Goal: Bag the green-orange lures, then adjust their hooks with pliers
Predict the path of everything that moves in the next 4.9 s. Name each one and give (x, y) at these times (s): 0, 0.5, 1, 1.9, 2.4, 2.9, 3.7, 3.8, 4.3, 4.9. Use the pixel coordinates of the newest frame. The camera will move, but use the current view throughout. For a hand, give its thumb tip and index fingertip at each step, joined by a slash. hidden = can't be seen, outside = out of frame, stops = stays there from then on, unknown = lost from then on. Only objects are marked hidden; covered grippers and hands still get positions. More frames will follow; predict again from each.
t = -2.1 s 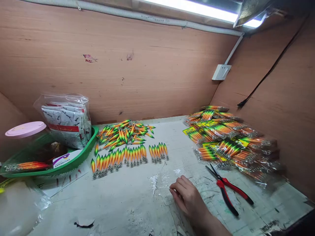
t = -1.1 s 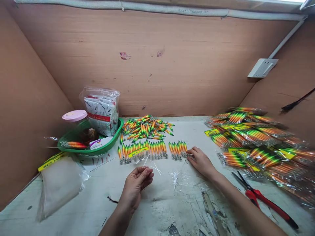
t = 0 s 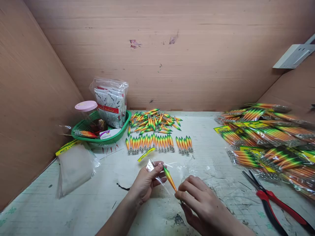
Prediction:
clear bag with yellow header: (158, 172) (164, 166) (162, 165) (156, 170) (156, 169) (158, 173) (160, 173) (159, 172) (158, 171) (157, 171)
green-orange lure: (170, 179) (166, 165) (161, 165) (152, 168) stops
green-orange lure: (190, 144) (190, 144) (190, 144) (190, 144) (193, 143) (181, 192) (160, 164) (157, 164) stops
green-orange lure: (188, 144) (188, 144) (188, 144) (188, 144) (188, 144) (188, 144) (188, 144) (188, 144) (189, 144) (178, 196)
left hand: (164, 164)/(161, 164) (165, 165)/(171, 163) (160, 161)/(170, 157) (152, 160)/(160, 156) (153, 159)/(162, 157) (155, 161)/(163, 159) (158, 163)/(163, 158) (157, 162)/(162, 157) (156, 161)/(164, 159) (157, 161)/(163, 160)
right hand: (186, 197)/(177, 201) (184, 184)/(170, 176) (182, 179)/(172, 167) (193, 151)/(194, 150) (193, 149)/(193, 149) (197, 214)/(188, 212) (196, 169)/(190, 163) (202, 159)/(199, 155) (188, 149)/(190, 150) (197, 220)/(193, 220)

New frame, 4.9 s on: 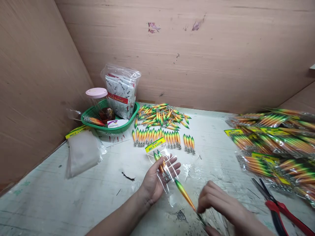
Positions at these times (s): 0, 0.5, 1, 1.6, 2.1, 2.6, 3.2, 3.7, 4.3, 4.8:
clear bag with yellow header: (163, 166) (163, 167) (164, 167) (162, 165) (164, 167) (164, 168) (163, 166) (165, 167) (176, 180) (175, 178)
green-orange lure: (159, 163) (160, 164) (158, 164) (157, 163) (158, 163) (158, 164) (156, 162) (159, 163) (168, 171) (169, 176)
green-orange lure: (162, 161) (163, 163) (161, 162) (160, 161) (162, 162) (162, 162) (160, 160) (163, 161) (174, 172) (175, 176)
green-orange lure: (185, 194) (171, 160) (166, 161) (164, 159) (165, 160) (165, 161) (163, 159) (166, 160) (175, 171) (176, 175)
green-orange lure: (192, 144) (192, 144) (193, 143) (202, 185) (171, 162) (169, 160) (167, 158) (169, 159) (178, 170) (179, 175)
green-orange lure: (190, 142) (190, 142) (190, 142) (190, 142) (190, 142) (193, 143) (193, 192) (178, 165) (182, 172) (183, 175)
left hand: (164, 157)/(170, 156) (165, 158)/(172, 157) (167, 159)/(171, 158) (166, 159)/(169, 156) (168, 161)/(173, 160) (168, 160)/(172, 159) (167, 160)/(172, 158) (170, 161)/(175, 162) (186, 185)/(181, 175) (180, 202)/(170, 184)
right hand: (205, 221)/(201, 220) (184, 181)/(177, 181) (195, 152)/(192, 150) (221, 204)/(216, 197) (190, 186)/(181, 183) (195, 150)/(194, 148) (216, 228)/(210, 222) (192, 183)/(188, 184) (194, 189)/(193, 199) (179, 215)/(174, 219)

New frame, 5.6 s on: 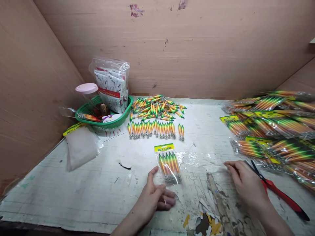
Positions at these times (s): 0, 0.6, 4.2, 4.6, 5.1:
clear bag with yellow header: hidden hidden (73, 137) (160, 157) (157, 163)
left hand: (163, 183)/(155, 170) (163, 192)/(167, 194) (103, 143)/(98, 147) (161, 165)/(154, 171) (161, 158)/(158, 158)
right hand: (228, 166)/(224, 167) (190, 197)/(182, 197) (195, 155)/(193, 155) (175, 160)/(177, 165) (177, 159)/(173, 164)

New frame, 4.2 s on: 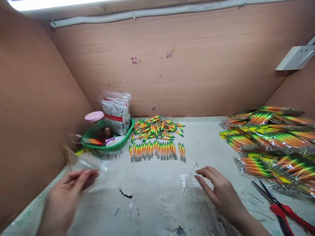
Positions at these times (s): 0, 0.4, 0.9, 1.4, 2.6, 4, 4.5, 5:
clear bag with yellow header: (81, 164) (161, 181) (158, 187) (155, 177) (161, 181) (158, 180) (154, 183) (152, 178)
green-orange lure: (183, 151) (183, 151) (183, 151) (187, 153) (171, 186) (154, 172) (149, 174) (145, 171)
left hand: (107, 169)/(101, 172) (162, 190)/(156, 198) (162, 182)/(159, 182) (163, 171)/(158, 171) (166, 176)/(163, 174) (159, 170)/(168, 170) (152, 166)/(159, 163) (154, 167)/(162, 164)
right hand: (196, 177)/(194, 176) (176, 183)/(179, 190) (177, 182)/(175, 188) (182, 158)/(184, 157) (193, 206)/(180, 210) (178, 175)/(172, 171) (181, 159)/(181, 159) (193, 168)/(191, 166)

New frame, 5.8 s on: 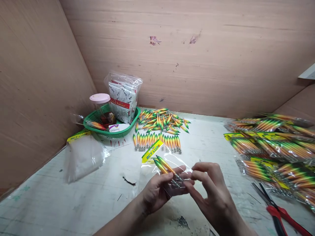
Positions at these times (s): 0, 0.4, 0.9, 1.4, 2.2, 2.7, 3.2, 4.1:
green-orange lure: (161, 168) (160, 171) (157, 168) (157, 168) (156, 168) (159, 171) (159, 170) (154, 170)
green-orange lure: (166, 166) (164, 169) (160, 167) (161, 167) (159, 166) (162, 169) (163, 169) (158, 168)
green-orange lure: (179, 143) (179, 143) (178, 142) (178, 149) (201, 197) (170, 170) (167, 167) (161, 165)
green-orange lure: (176, 143) (176, 143) (176, 143) (176, 143) (176, 143) (176, 143) (176, 143) (191, 152)
left hand: (173, 174)/(184, 169) (165, 161)/(171, 157) (161, 160)/(168, 156) (161, 160)/(168, 157) (159, 158)/(166, 156) (162, 161)/(169, 160) (162, 161)/(170, 160) (162, 161)/(164, 157)
right hand: (192, 178)/(187, 177) (183, 183)/(181, 184) (178, 151)/(178, 148) (186, 154)/(184, 155) (229, 234)/(218, 229) (188, 191)/(176, 184) (183, 190)/(173, 183) (200, 166)/(198, 163)

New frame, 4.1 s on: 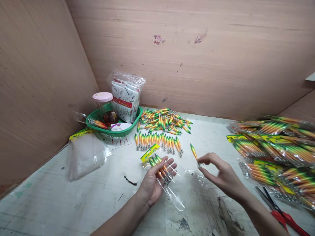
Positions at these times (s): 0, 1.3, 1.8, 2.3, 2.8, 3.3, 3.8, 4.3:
clear bag with yellow header: (161, 173) (166, 175) (165, 174) (165, 174) (166, 175) (167, 175) (171, 176) (173, 179)
green-orange lure: (156, 170) (159, 171) (158, 170) (159, 171) (159, 171) (160, 172) (162, 173) (164, 175)
green-orange lure: (160, 168) (163, 169) (162, 168) (163, 169) (163, 169) (164, 170) (167, 172) (168, 173)
green-orange lure: (163, 165) (167, 168) (166, 167) (167, 167) (167, 168) (167, 168) (170, 170) (172, 173)
green-orange lure: (194, 153) (170, 165) (169, 164) (170, 161) (171, 162) (173, 163) (178, 167) (181, 171)
green-orange lure: (179, 144) (179, 144) (185, 143) (182, 178) (181, 177) (178, 172) (177, 170) (178, 172)
left hand: (164, 161)/(166, 157) (168, 163)/(172, 161) (167, 164)/(171, 161) (168, 163)/(172, 162) (169, 165)/(173, 161) (170, 165)/(175, 164) (174, 170)/(179, 170) (176, 175)/(182, 176)
right hand: (203, 167)/(201, 165) (182, 152)/(182, 150) (184, 151)/(185, 151) (198, 197)/(191, 195) (195, 194)/(188, 196) (195, 193)/(186, 190) (192, 189)/(190, 189) (194, 199)/(188, 196)

